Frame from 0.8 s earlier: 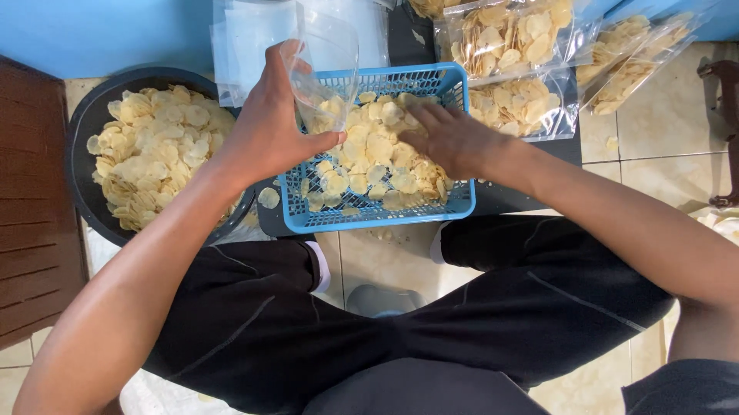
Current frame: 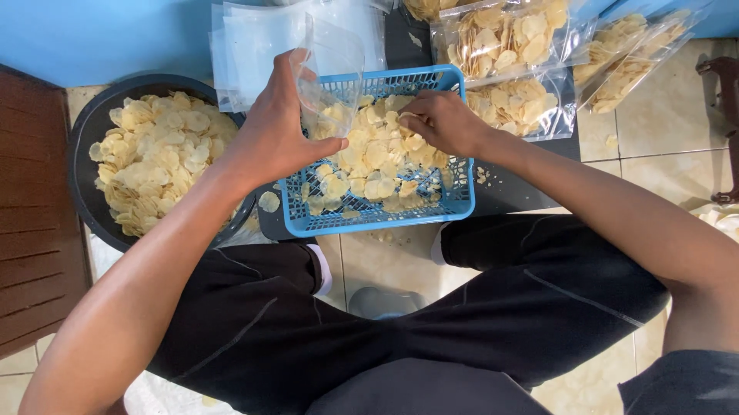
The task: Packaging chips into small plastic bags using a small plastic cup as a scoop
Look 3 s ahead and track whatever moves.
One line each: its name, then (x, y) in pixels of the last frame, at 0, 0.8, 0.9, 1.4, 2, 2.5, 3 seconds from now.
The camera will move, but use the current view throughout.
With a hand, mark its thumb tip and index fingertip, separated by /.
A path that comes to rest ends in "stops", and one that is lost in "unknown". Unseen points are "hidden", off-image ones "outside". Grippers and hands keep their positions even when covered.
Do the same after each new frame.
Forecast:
small clear plastic bag: (330, 83) (335, 100) (334, 101) (335, 105) (355, 120) (359, 122) (336, 103)
small handful of pale yellow chips: hidden hidden hidden (401, 112) (401, 93) (399, 97) hidden
left hand: (338, 145)/(306, 55) (338, 155)/(313, 65) (337, 157)/(311, 66) (337, 159)/(313, 70) (345, 169)/(334, 78) (347, 172)/(337, 81) (348, 132)/(304, 58)
right hand: (406, 121)/(407, 122) (395, 159)/(383, 147) (399, 159)/(390, 154) (409, 133)/(407, 130) (411, 83)/(409, 71) (412, 67)/(399, 69) (476, 3)/(445, 18)

